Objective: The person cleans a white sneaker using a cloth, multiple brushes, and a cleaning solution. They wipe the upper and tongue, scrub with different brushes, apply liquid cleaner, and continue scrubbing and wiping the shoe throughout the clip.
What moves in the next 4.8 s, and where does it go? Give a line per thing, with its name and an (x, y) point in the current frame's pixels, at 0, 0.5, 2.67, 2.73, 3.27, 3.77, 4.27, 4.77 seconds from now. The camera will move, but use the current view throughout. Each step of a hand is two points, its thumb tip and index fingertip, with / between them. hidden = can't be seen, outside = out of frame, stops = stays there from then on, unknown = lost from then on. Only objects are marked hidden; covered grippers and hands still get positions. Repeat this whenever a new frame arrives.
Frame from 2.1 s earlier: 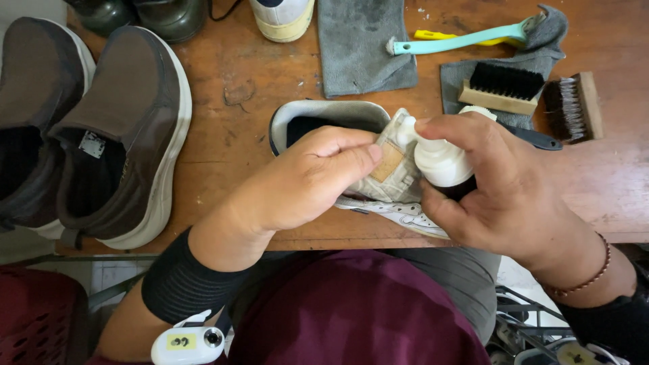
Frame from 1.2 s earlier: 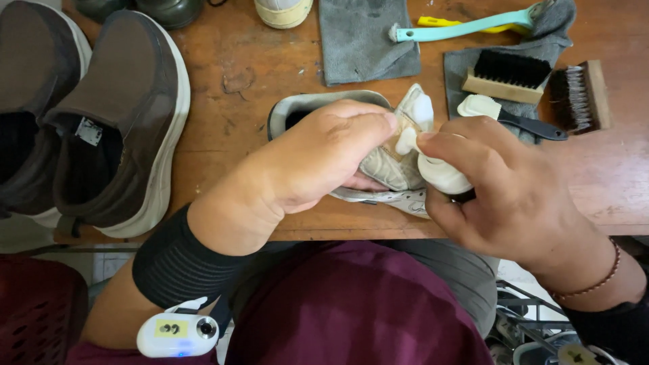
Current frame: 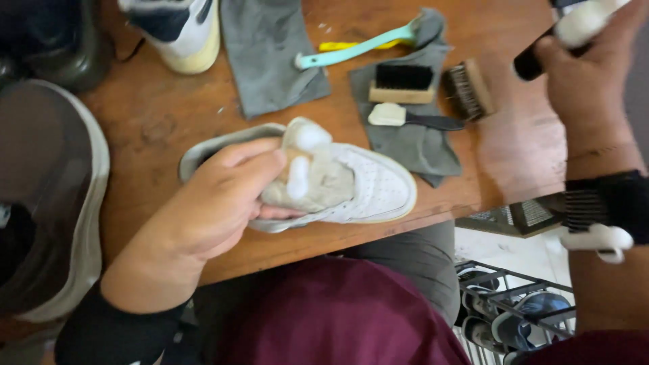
white laceless sneaker: (309, 180) (301, 125) hidden (145, 171) (270, 123) (268, 117) (266, 112) (275, 112)
foam cleaner pump bottle: (563, 39) (564, 37) (525, 45) stops
wooden brush with black bristles: (403, 84) (403, 84) hidden hidden (285, 108) (276, 104) (278, 108) (293, 114)
left hand: (287, 154)/(315, 161) (238, 125)/(263, 104) (166, 153)/(173, 136) (208, 146)/(217, 129) (282, 122)/(311, 94) (265, 116)/(288, 88) (251, 109)/(281, 85) (247, 110)/(279, 81)

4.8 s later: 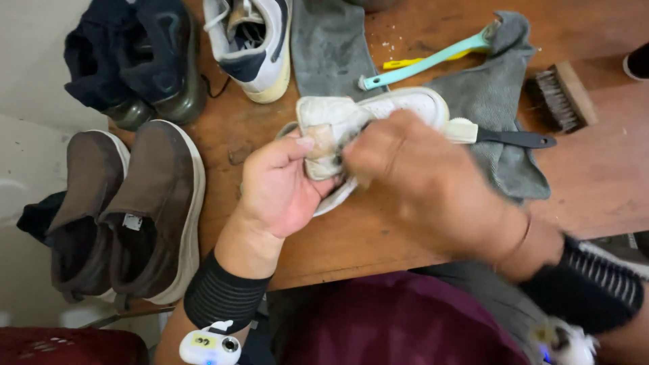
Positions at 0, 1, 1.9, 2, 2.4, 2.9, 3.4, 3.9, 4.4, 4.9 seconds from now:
white laceless sneaker: (340, 142) (340, 141) (346, 165) (334, 165) (348, 159) (348, 152) (342, 149) (342, 139) (336, 148) (352, 154)
wooden brush with black bristles: (355, 150) (331, 179) (348, 128) (336, 144) (361, 135) (373, 133) (375, 146) (348, 169) (349, 147) (361, 125)
left hand: (313, 143)/(344, 112) (314, 127)/(347, 111) (314, 125)/(350, 117) (317, 126)/(350, 119) (318, 126)/(352, 116) (312, 124)/(346, 108) (311, 125)/(344, 111) (311, 121)/(348, 108) (315, 121)/(349, 116) (320, 124)/(355, 94)
right hand: (387, 154)/(356, 158) (358, 176)/(361, 185) (366, 142)/(354, 151) (380, 156)/(380, 170) (390, 144)/(364, 156) (391, 147)/(359, 155) (391, 159)/(362, 170) (400, 152)/(353, 159) (389, 146)/(347, 141) (364, 131)/(346, 139)

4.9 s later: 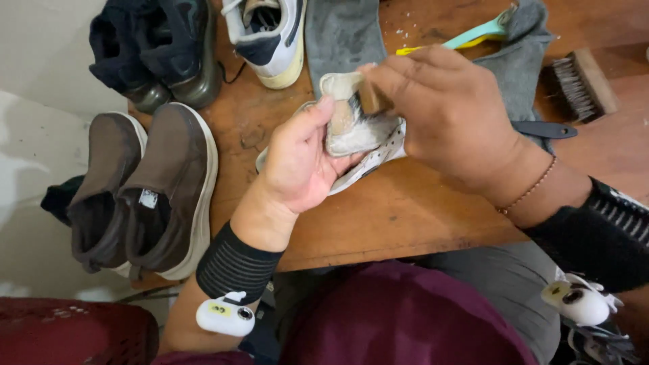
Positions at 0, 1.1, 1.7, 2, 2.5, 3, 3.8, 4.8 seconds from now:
white laceless sneaker: (360, 134) (348, 150) (358, 146) (346, 131) (362, 135) (345, 111) (359, 105) (350, 141)
wooden brush with black bristles: (369, 99) (334, 117) (358, 125) (352, 143) (372, 105) (329, 139) (320, 144) (343, 107)
left hand: (329, 101)/(364, 74) (344, 136)/(362, 92) (340, 143)/(357, 79) (333, 133)/(354, 76) (332, 124)/(359, 94) (318, 100)/(355, 93) (323, 97)/(363, 90) (324, 100)/(361, 92)
right hand: (372, 106)/(354, 114) (362, 95)/(342, 108) (387, 97)/(354, 113) (394, 114)/(344, 120) (375, 98)/(358, 105) (362, 141)/(324, 141) (353, 171)/(318, 159) (367, 98)/(348, 117)

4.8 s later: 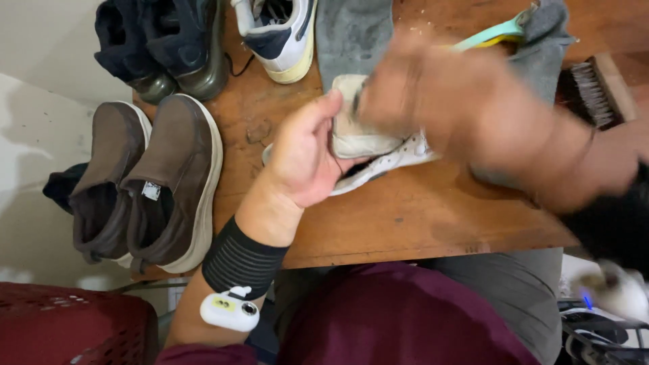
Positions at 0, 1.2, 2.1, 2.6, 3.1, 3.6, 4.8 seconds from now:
white laceless sneaker: (365, 140) (381, 111) (378, 146) (379, 138) (383, 131) (376, 144) (382, 137)
wooden brush with black bristles: (367, 106) (353, 167) (362, 97) (377, 84) (385, 63) (355, 99) (372, 71)
left hand: (341, 97)/(379, 90) (344, 94)/(384, 76) (359, 121)/(380, 103) (361, 120)/(371, 105) (363, 119)/(379, 82) (366, 112)/(382, 99) (365, 122)/(374, 108)
right hand: (394, 98)/(371, 117) (382, 174)/(340, 171) (405, 76)/(358, 71) (402, 76)/(375, 52) (401, 51)/(360, 54) (399, 64)/(349, 78) (404, 68)/(367, 70)

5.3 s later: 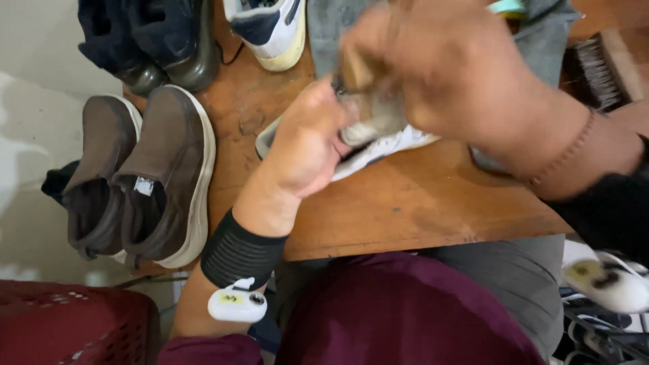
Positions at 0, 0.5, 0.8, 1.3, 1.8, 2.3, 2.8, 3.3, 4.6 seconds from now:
white laceless sneaker: (373, 130) (381, 118) (383, 115) (375, 133) (376, 119) (377, 118) (371, 133) (375, 133) (362, 117)
wooden brush with black bristles: (355, 71) (372, 52) (382, 40) (337, 87) (359, 47) (372, 31) (349, 76) (356, 69) (349, 129)
left hand: (357, 112)/(373, 83) (362, 106)/(376, 59) (361, 109)/(381, 81) (363, 106)/(365, 99) (363, 105)/(377, 92) (360, 106)/(377, 83) (361, 114)/(363, 104) (364, 110)/(381, 82) (353, 72)/(362, 35)

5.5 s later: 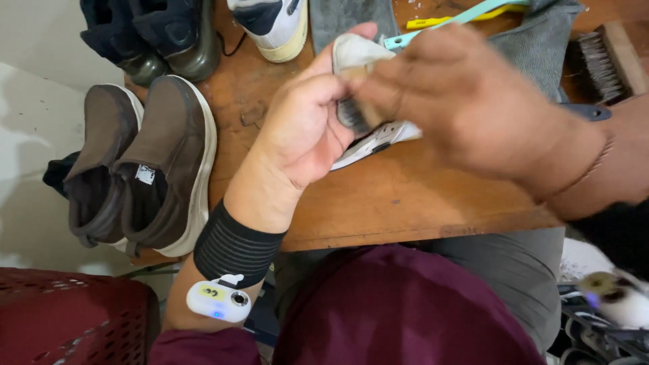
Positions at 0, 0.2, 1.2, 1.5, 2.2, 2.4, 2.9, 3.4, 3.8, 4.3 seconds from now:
white laceless sneaker: (365, 122) (360, 101) (401, 151) (398, 150) (390, 151) (386, 147) (276, 117) (388, 177) (385, 179) (388, 146)
wooden brush with black bristles: (363, 106) (357, 121) (475, 38) (451, 46) (444, 41) (444, 41) (444, 41) (444, 41) (444, 41) hidden
gray cloth: (532, 56) (532, 56) (532, 56) (532, 56) (557, 37) outside (294, 142) (281, 141) (287, 135) (415, 33)
left hand: (356, 80)/(372, 28) (358, 79)/(376, 29) (354, 118)/(390, 80) (351, 118)/(389, 82) (349, 118)/(389, 81) (345, 116)/(385, 76) (337, 144)/(363, 101) (334, 159)/(366, 115) (359, 141)/(383, 124) (352, 139)/(374, 94)
right hand: (388, 98)/(357, 86) (396, 100)/(350, 101) (481, 57)/(495, 24) (475, 60)/(477, 42) outside outside (357, 147)/(349, 130) (329, 148)/(362, 113) (335, 126)/(366, 110) outside

